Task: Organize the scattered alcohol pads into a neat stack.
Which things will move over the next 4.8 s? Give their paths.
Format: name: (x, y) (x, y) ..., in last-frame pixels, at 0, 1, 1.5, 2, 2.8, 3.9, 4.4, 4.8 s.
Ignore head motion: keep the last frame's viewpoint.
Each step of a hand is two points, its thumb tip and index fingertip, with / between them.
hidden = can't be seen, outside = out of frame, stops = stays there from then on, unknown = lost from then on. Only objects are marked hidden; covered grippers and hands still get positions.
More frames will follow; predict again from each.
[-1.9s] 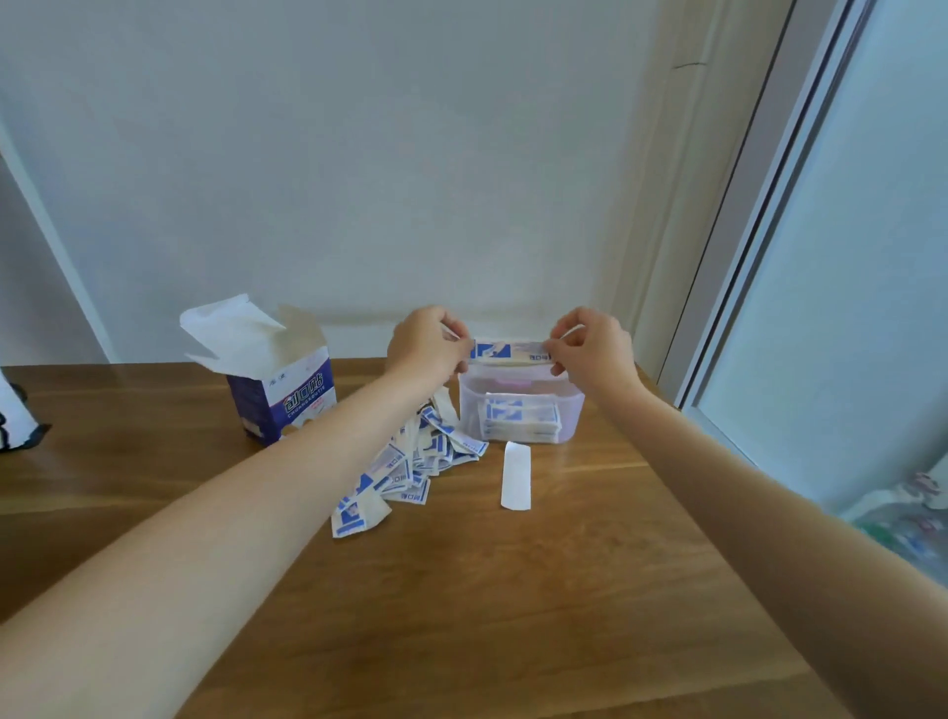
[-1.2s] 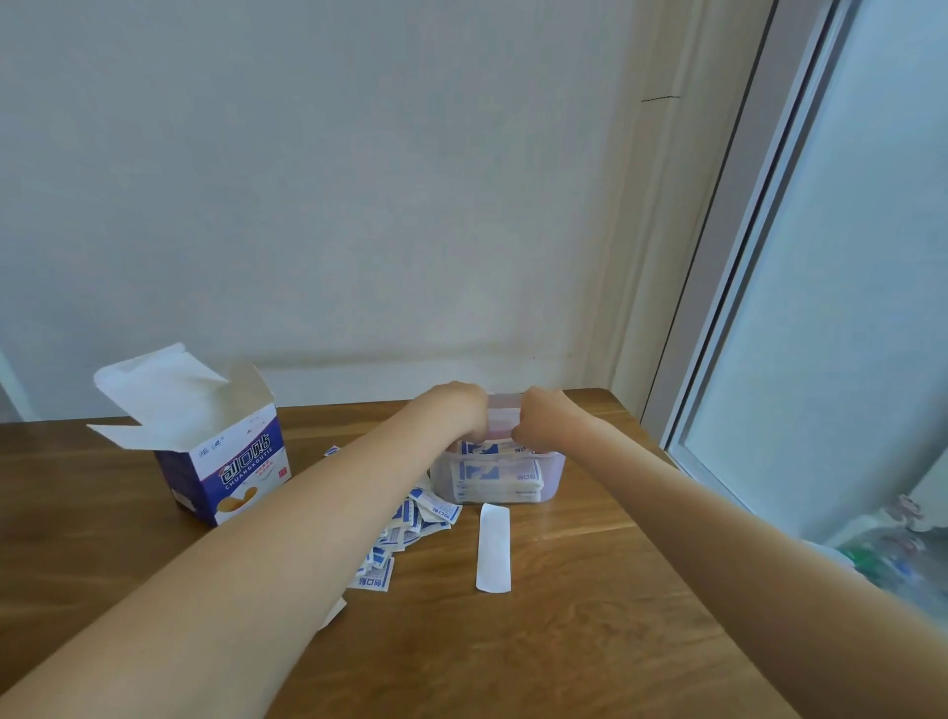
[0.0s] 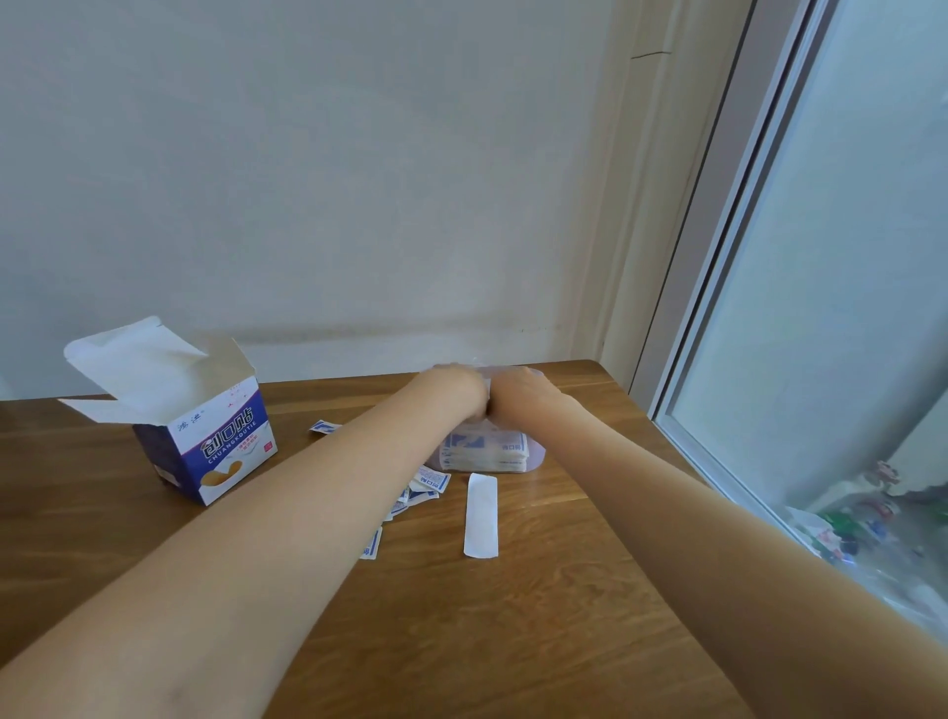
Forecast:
stack of blue-and-white packets: hidden hidden (351, 519) (335, 491) (386, 485) (360, 501) (387, 461) (375, 470)
left hand: (471, 406)/(464, 397) (317, 577)/(328, 511) (319, 571)/(326, 511) (307, 445)/(248, 470) (331, 546)/(331, 495) (332, 505)/(315, 483) (319, 474)/(314, 466) (350, 464)/(347, 452)
right hand: (500, 405)/(500, 403) (386, 539)/(373, 529) (355, 531)/(347, 524) (327, 486)/(325, 495) (405, 484)/(395, 476) (363, 497)/(364, 498) (372, 441)/(351, 444) (354, 456)/(348, 457)

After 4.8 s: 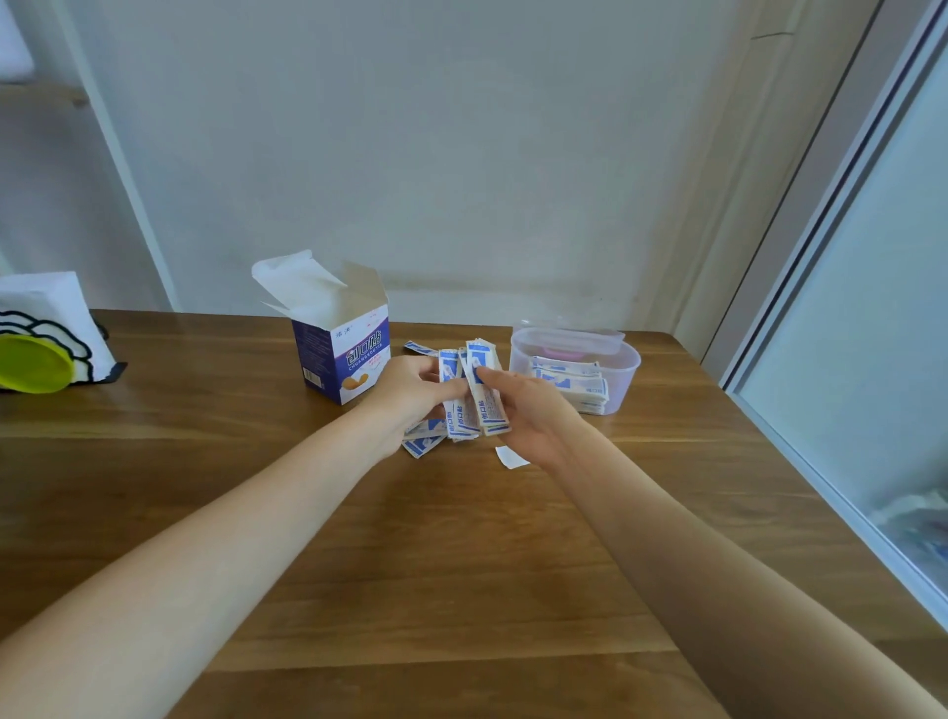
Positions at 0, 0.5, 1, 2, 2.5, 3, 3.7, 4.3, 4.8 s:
stack of blue-and-white packets: (486, 387) (492, 367) (520, 406) (498, 388) (547, 414) (596, 401) (527, 421) (551, 435) (550, 432)
single white-backed packet: (514, 455) (514, 455) (514, 455) (514, 455) (560, 445) (543, 407) hidden hidden hidden
left hand: (467, 380)/(462, 372) (466, 401)/(463, 355) (449, 435)/(446, 426) (479, 362)/(487, 362) (522, 456)/(503, 439) (485, 402)/(489, 401) (501, 437)/(506, 414) (531, 430)/(532, 420) (524, 418)/(538, 397)
right hand: (471, 373)/(464, 375) (492, 349)/(496, 350) (514, 391)/(508, 379) (488, 379)/(478, 381) (558, 414)/(567, 428) (590, 382)/(571, 378) (545, 418)/(531, 400) (566, 437)/(560, 431) (573, 432)/(556, 418)

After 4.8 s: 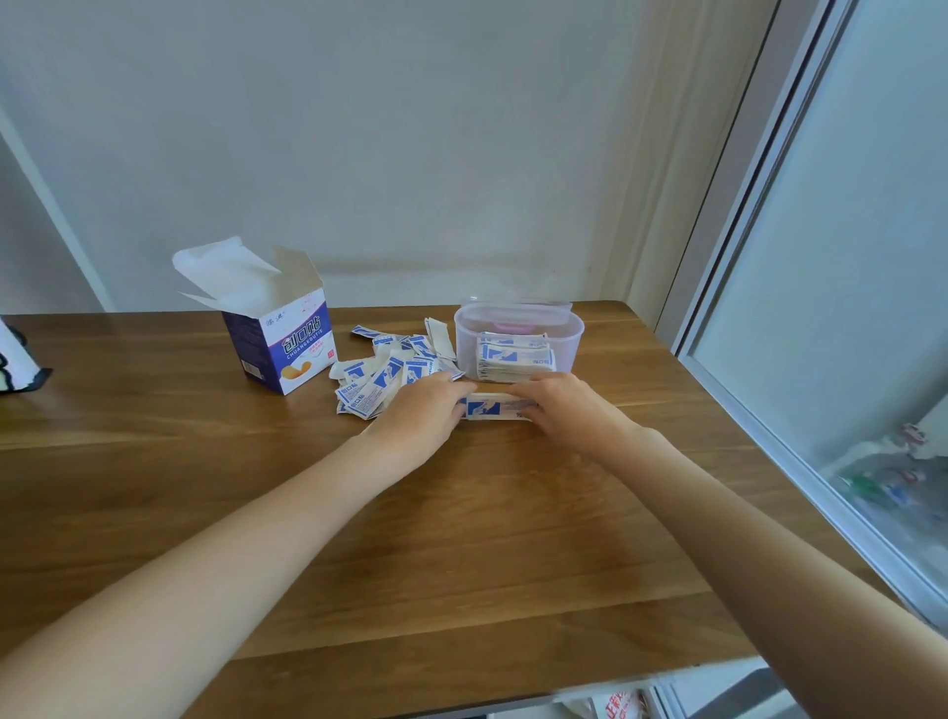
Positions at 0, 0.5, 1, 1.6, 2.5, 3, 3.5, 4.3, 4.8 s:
stack of blue-and-white packets: (496, 406) (494, 408) (492, 405) (494, 405) (521, 341) (523, 340) (523, 347) (524, 345) (525, 354)
left hand: (468, 394)/(483, 371) (457, 391)/(479, 369) (454, 393)/(470, 360) (455, 401)/(459, 394) (479, 306)/(483, 324) (519, 294)/(517, 320) (520, 299)/(504, 340) (509, 292)/(487, 336) (497, 306)/(510, 326)
right hand: (518, 404)/(503, 392) (514, 412)/(498, 390) (522, 404)/(503, 392) (522, 401)/(501, 381) (562, 328)/(551, 328) (552, 328)/(543, 330) (545, 333)/(539, 335) (540, 311)/(547, 326) (529, 319)/(543, 321)

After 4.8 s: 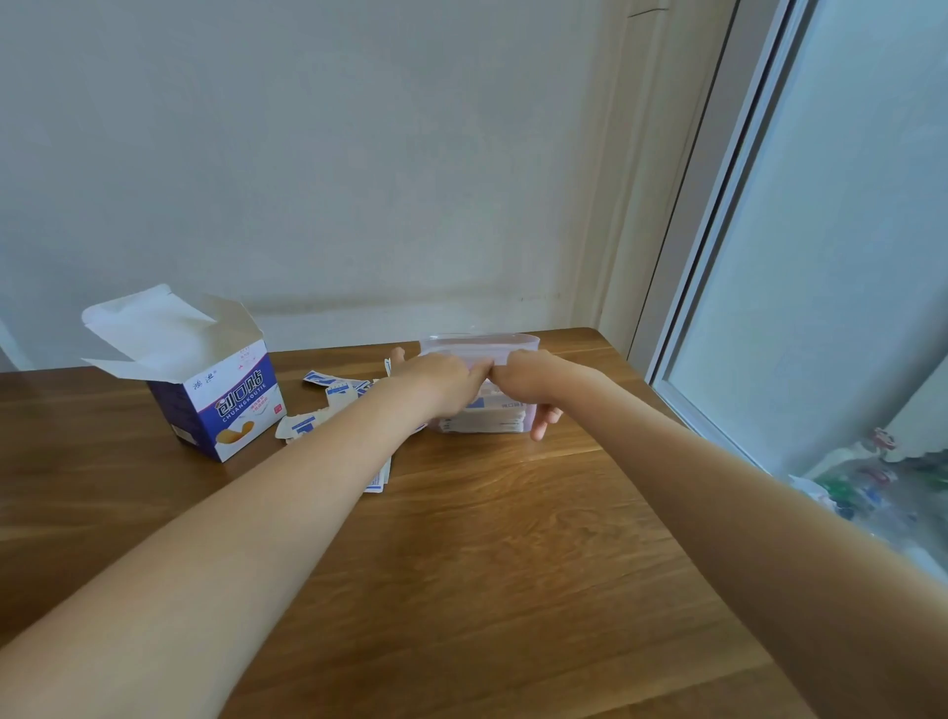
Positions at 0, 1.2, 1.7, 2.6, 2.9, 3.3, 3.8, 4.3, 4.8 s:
stack of blue-and-white packets: hidden (376, 464) (363, 470) (401, 426) (403, 441) (412, 439) (403, 481) (424, 471) (419, 415)
left hand: (458, 350)/(475, 367) (341, 453)/(336, 407) (333, 458)/(329, 463) (349, 444)/(354, 441) (347, 470)/(353, 453) (331, 488)/(338, 458) (298, 477)/(323, 484) (286, 454)/(326, 432) (374, 436)/(362, 412)
right hand: (494, 361)/(511, 360) (367, 469)/(381, 418) (371, 436)/(378, 443) (397, 397)/(405, 388) (410, 459)/(399, 434) (424, 441)/(422, 441) (381, 490)/(395, 460) (415, 493)/(420, 435) (410, 419)/(407, 415)

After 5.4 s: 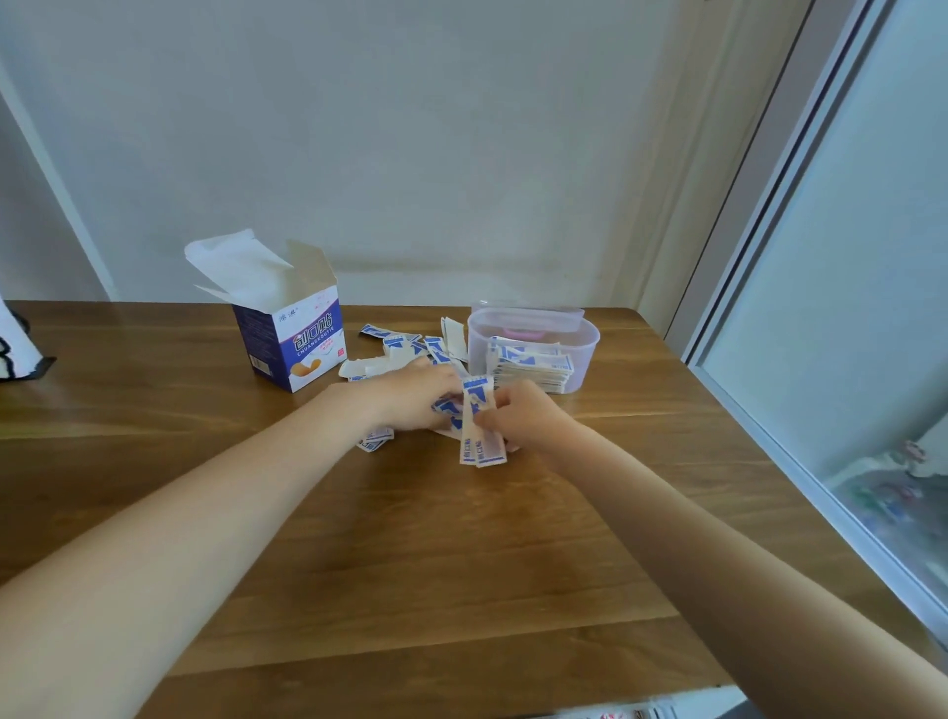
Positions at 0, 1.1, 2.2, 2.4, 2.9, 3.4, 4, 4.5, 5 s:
stack of blue-and-white packets: (481, 422) (516, 373) (476, 417) (477, 411) (477, 408) (478, 407) (511, 319) (534, 346) (537, 353)
left hand: (460, 417)/(467, 414) (450, 387)/(447, 392) (455, 410)/(456, 398) (453, 400)/(453, 394) (442, 397)/(443, 383) (443, 389)/(453, 372) (467, 309)/(466, 301) (500, 314)/(502, 328) (530, 313)/(498, 344)
right hand: (476, 411)/(476, 414) (514, 370)/(507, 371) (509, 406)/(502, 408) (511, 401)/(500, 402) (507, 402)/(490, 390) (501, 402)/(473, 387) (555, 319)/(542, 306) (579, 333)/(570, 335) (559, 328)/(561, 334)

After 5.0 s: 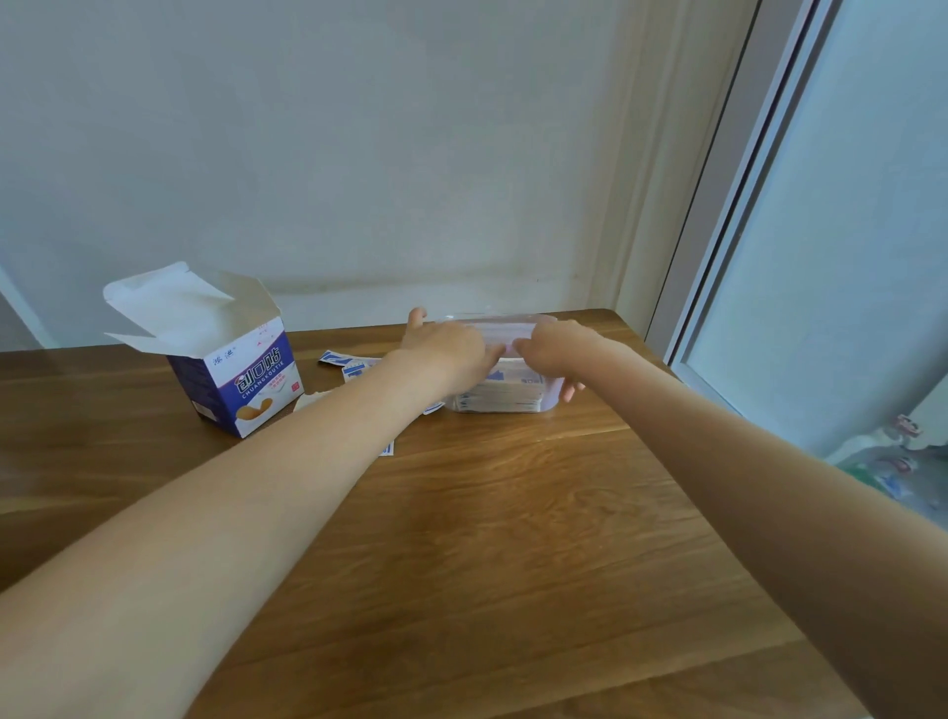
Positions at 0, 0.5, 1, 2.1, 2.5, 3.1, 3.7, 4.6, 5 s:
stack of blue-and-white packets: hidden hidden hidden (363, 447) (400, 462) (353, 439) (366, 451) (400, 404) (410, 423)
single blue-and-white packet: hidden hidden hidden (275, 517) (275, 517) (275, 517) (286, 504) (363, 438) hidden
left hand: (496, 330)/(465, 365) (506, 324)/(471, 319) (423, 321)/(423, 326) (350, 451)/(361, 407) (330, 453)/(349, 411) (318, 432)/(327, 404) (307, 489)/(316, 456) (378, 420)/(382, 405) (371, 406)/(372, 390)
right hand: (528, 343)/(533, 348) (529, 349)/(525, 338) (460, 322)/(459, 330) (370, 434)/(383, 411) (404, 431)/(390, 404) (337, 433)/(347, 417) (380, 453)/(351, 429) (390, 389)/(388, 385) (397, 400)/(400, 415)

